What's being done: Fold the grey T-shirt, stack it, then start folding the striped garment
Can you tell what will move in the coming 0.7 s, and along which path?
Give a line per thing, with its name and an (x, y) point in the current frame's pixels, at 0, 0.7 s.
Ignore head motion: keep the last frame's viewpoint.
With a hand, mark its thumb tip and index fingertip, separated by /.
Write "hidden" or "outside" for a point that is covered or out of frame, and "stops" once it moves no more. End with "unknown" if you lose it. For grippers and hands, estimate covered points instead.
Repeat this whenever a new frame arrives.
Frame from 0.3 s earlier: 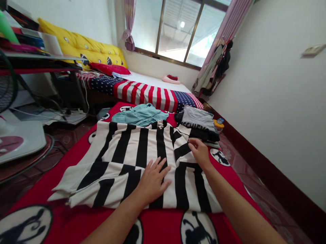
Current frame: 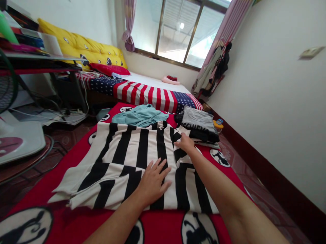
left hand: (171, 182)/(173, 169) (166, 173)/(168, 160)
right hand: (175, 142)/(179, 136) (230, 132)/(234, 130)

